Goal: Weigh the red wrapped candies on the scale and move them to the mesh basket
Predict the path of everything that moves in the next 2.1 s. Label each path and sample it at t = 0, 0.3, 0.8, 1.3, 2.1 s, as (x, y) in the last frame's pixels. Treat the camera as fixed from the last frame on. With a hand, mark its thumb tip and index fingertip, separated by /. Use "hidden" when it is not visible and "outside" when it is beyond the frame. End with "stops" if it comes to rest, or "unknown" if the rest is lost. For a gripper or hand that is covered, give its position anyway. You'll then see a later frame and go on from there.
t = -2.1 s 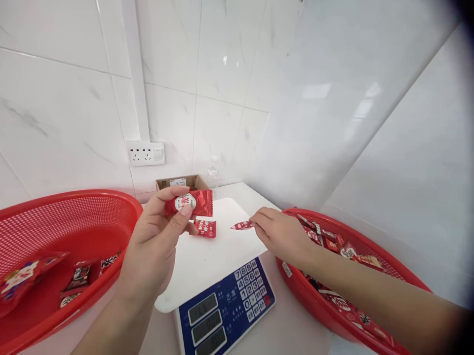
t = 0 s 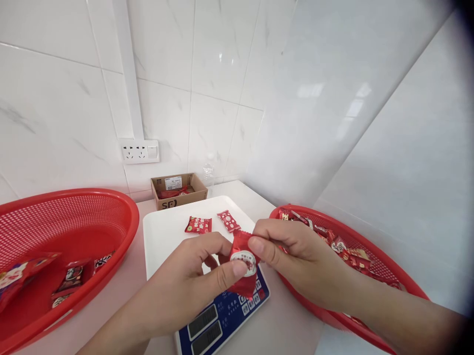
red candy with round white label: (244, 263) (241, 249) (244, 257) (226, 246) hidden
left hand: (247, 258)/(242, 276) (233, 238)/(229, 269) (235, 239)/(221, 274) (171, 201)/(180, 201) (180, 212)/(196, 211)
right hand: (244, 239)/(272, 265) (249, 231)/(263, 262) (251, 240)/(283, 269) (232, 235)/(244, 256) (200, 241)/(192, 227)

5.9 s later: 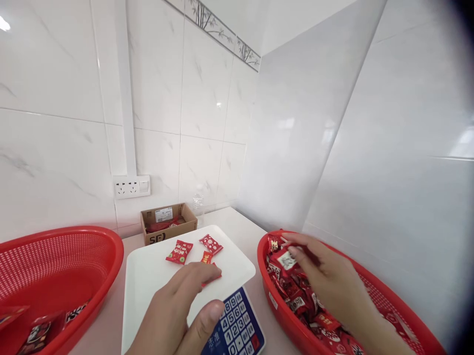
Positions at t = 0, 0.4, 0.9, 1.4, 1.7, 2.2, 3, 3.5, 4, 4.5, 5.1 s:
dark red candy with long white label: (285, 259) (210, 256) (203, 256) (210, 266) (211, 264) (211, 271) (210, 281) (212, 282) (211, 278) (214, 270) (212, 272)
left hand: (215, 298)/(221, 278) (206, 259)/(205, 276) (191, 243)/(183, 274) (188, 251)/(191, 287) (200, 259)/(198, 292) (198, 264)/(194, 300) (206, 276)/(214, 288) (203, 272)/(216, 278) unknown
right hand: (291, 245)/(280, 238) (205, 250)/(203, 235) (202, 238)/(205, 261) (213, 241)/(215, 272) (214, 239)/(213, 271) (204, 261)/(209, 293) (204, 271)/(206, 295) (194, 285)/(202, 299) (199, 281)/(201, 302) (218, 258)/(206, 251) (205, 269)/(201, 261)

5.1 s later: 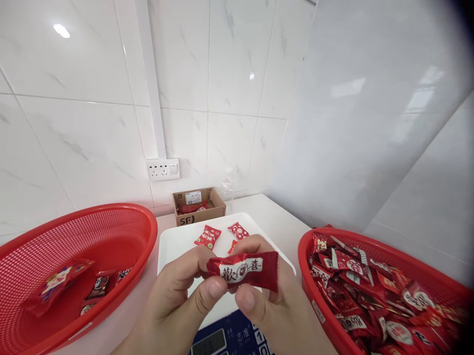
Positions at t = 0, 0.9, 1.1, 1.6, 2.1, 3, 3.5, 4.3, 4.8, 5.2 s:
dark red candy with long white label: (243, 269) (245, 282) (246, 280) (247, 269) (241, 243) (246, 253) stops
left hand: (227, 270)/(229, 289) (213, 261)/(218, 299) (214, 252)/(230, 296) (198, 246)/(215, 281) (206, 239)/(203, 226) (233, 257)/(224, 230) (228, 258)/(221, 233) unknown
right hand: (236, 283)/(230, 260) (226, 277)/(214, 302) (232, 267)/(232, 276) (236, 255)/(235, 281) (246, 235)/(255, 253) (244, 221)/(238, 205) (386, 236)/(328, 194) (346, 230)/(312, 203) (307, 227)/(287, 205) (294, 232)/(275, 208)

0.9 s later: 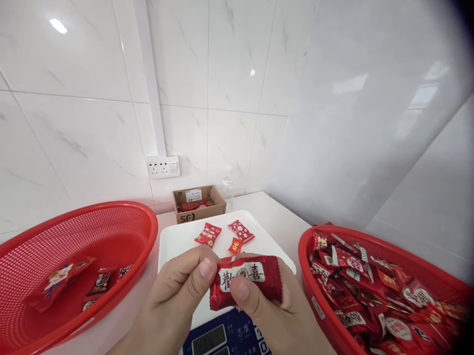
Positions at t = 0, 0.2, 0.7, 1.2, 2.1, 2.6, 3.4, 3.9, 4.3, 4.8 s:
dark red candy with long white label: (245, 279) (246, 277) (247, 267) (242, 240) (246, 251) stops
red mesh basket: hidden hidden hidden hidden hidden hidden hidden hidden outside (68, 282)
left hand: (213, 258)/(218, 296) (214, 249)/(230, 293) (198, 243)/(215, 278) (206, 236)/(203, 224) (233, 255)/(224, 227) (228, 256)/(221, 231) unknown
right hand: (226, 274)/(214, 299) (232, 264)/(232, 273) (236, 252)/(235, 278) (246, 233)/(255, 251) (244, 218)/(239, 202) (389, 233)/(329, 191) (348, 227)/(313, 200) (308, 224)/(288, 202) (295, 229)/(275, 205) (292, 228)/(274, 204)

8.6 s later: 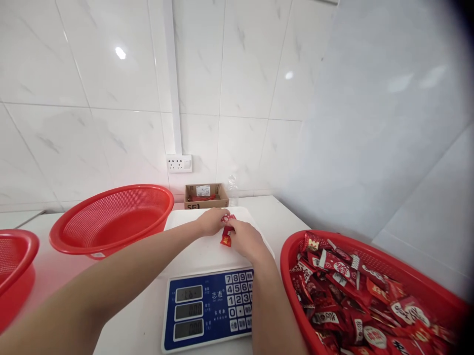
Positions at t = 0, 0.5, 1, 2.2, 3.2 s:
red candy with white dots: (228, 218) (200, 210) (105, 235) (105, 235) hidden
dark red candy with long white label: (229, 228) (237, 213) (238, 210) (195, 233) (160, 212)
left hand: (231, 222)/(230, 215) (199, 215)/(204, 201) (196, 228)/(202, 221) (206, 211)/(209, 227) (156, 197)/(147, 213)
right hand: (232, 231)/(224, 229) (239, 214)/(230, 203) (240, 207)/(236, 195) (206, 220)/(199, 199) (204, 215)/(200, 200)

